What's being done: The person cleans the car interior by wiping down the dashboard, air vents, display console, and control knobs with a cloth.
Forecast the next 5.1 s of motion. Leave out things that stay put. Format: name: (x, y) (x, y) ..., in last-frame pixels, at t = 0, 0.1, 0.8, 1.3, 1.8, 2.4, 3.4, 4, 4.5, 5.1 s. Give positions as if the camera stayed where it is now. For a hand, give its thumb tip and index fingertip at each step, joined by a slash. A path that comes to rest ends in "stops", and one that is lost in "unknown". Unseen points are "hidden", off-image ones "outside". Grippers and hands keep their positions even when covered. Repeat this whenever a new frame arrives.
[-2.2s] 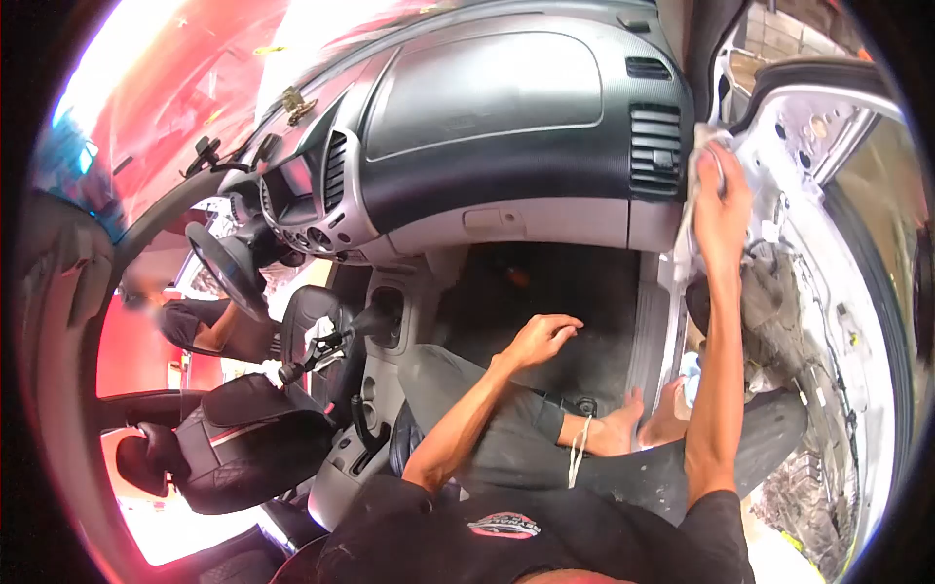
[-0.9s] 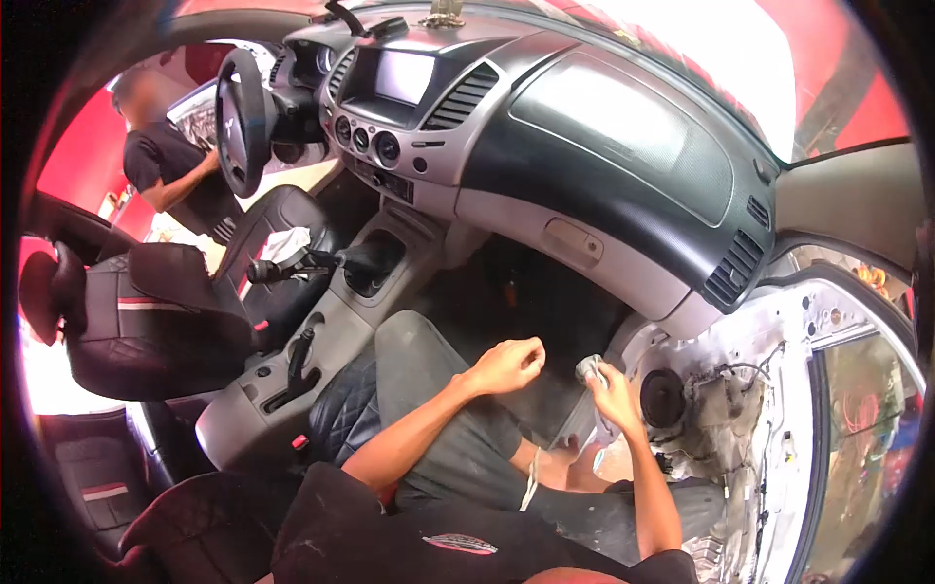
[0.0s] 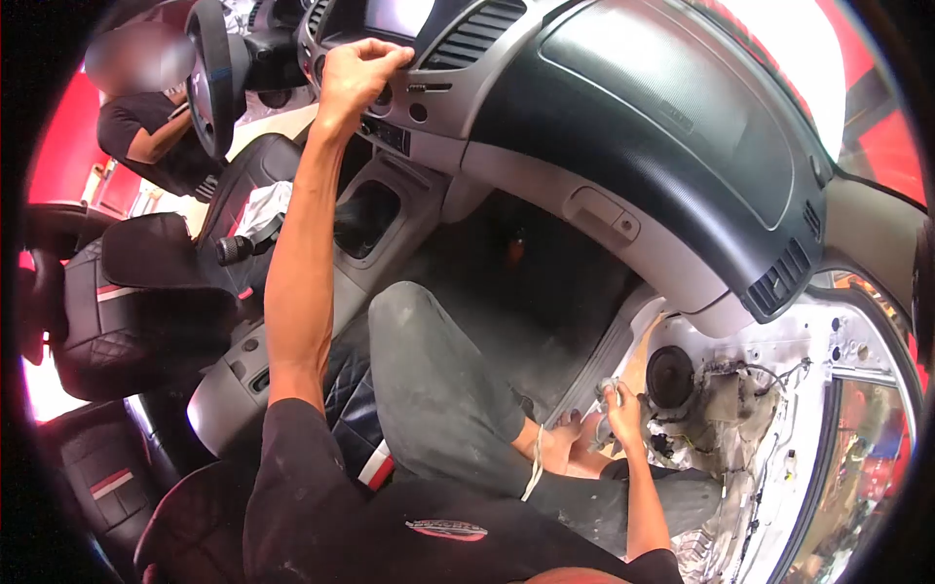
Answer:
light grey cleaning cloth: (606, 397) (604, 396) (591, 393) (585, 397) (585, 397) (583, 396) stops
left hand: (412, 51)/(408, 56) (416, 47)/(411, 52) (402, 52)/(404, 52) (406, 45)/(408, 47) (403, 51)/(400, 53) (422, 31)/(415, 38) (445, 2)/(438, 9) (425, 13)/(427, 21) (430, 19)/(425, 26) (431, 19)/(423, 26)
right hand: (607, 387)/(608, 386) (606, 389)/(607, 388) (589, 386)/(592, 389) (583, 390)/(589, 388) (583, 388)/(586, 387) (583, 389)/(585, 388) (568, 394)/(576, 389) stops

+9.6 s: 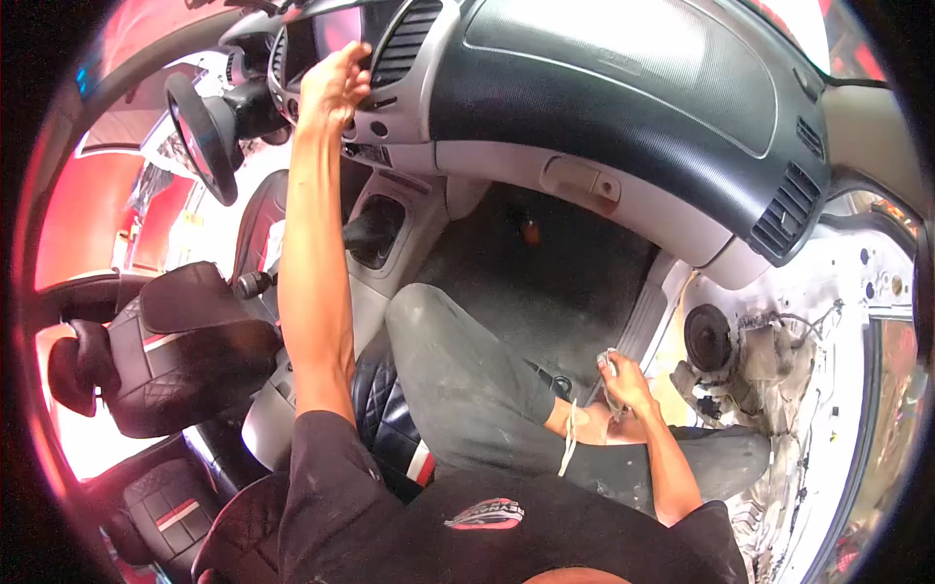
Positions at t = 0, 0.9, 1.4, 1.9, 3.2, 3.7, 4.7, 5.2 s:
left hand: (358, 42)/(364, 51) (366, 46)/(365, 54) (366, 41)/(361, 50) (366, 41)/(361, 51) (365, 55)/(357, 68) (361, 60)/(360, 69) (347, 42)/(358, 42) (346, 54)/(363, 40)

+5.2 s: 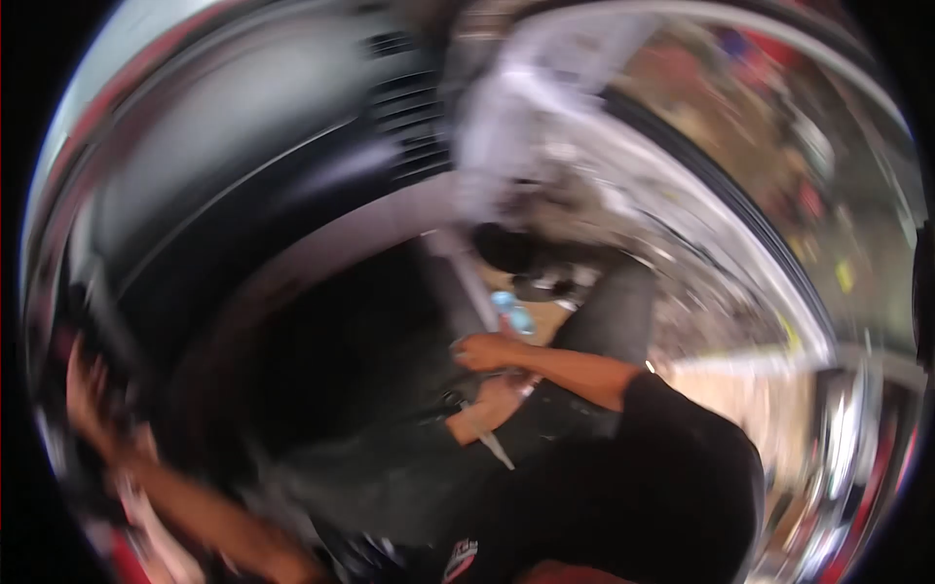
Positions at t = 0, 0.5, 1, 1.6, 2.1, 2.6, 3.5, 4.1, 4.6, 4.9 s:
light grey cleaning cloth: (457, 347) (362, 358) (121, 367) (66, 264) (84, 307) (94, 338) (103, 391) (108, 422) (120, 427) (114, 441)
left hand: (81, 370)/(81, 343) (181, 472)/(184, 465) (369, 535)/(363, 540) (362, 536)/(350, 543) stops
right hand: (461, 363)/(458, 354) (444, 364)/(443, 353) (132, 387)/(112, 357) (46, 263)/(53, 236) (53, 307)/(57, 239) (77, 318)/(59, 295) (108, 387)/(92, 372) (94, 432)/(84, 403) (103, 436)/(93, 404) (96, 449)/(91, 434)

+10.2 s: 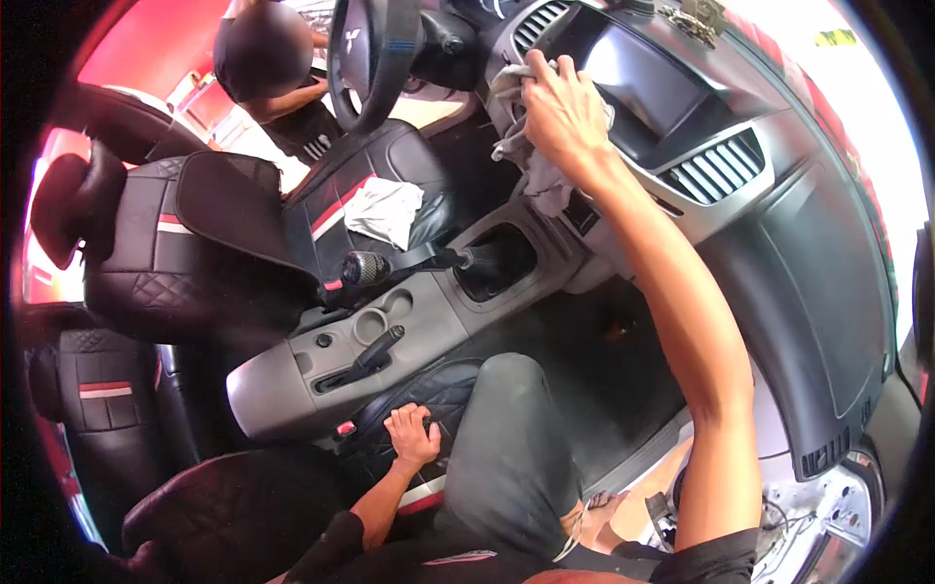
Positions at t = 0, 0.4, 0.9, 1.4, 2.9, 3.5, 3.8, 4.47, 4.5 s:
light grey cleaning cloth: (532, 139) (525, 128) (519, 118) (524, 123) (525, 131) (524, 113) (524, 118) stops
left hand: (436, 426)/(426, 412) (435, 425)/(426, 412) (436, 425)/(426, 412) (435, 426)/(426, 413) (436, 424)/(426, 412) (436, 425)/(426, 414) (260, 387)/(266, 388) unknown
right hand: (532, 98)/(536, 92) (534, 97)/(533, 86) (527, 84)/(530, 78) (530, 93)/(530, 83) (529, 86)/(526, 66) (526, 87)/(527, 62) (523, 87)/(526, 61) (531, 94)/(530, 68) (531, 94)/(531, 70)

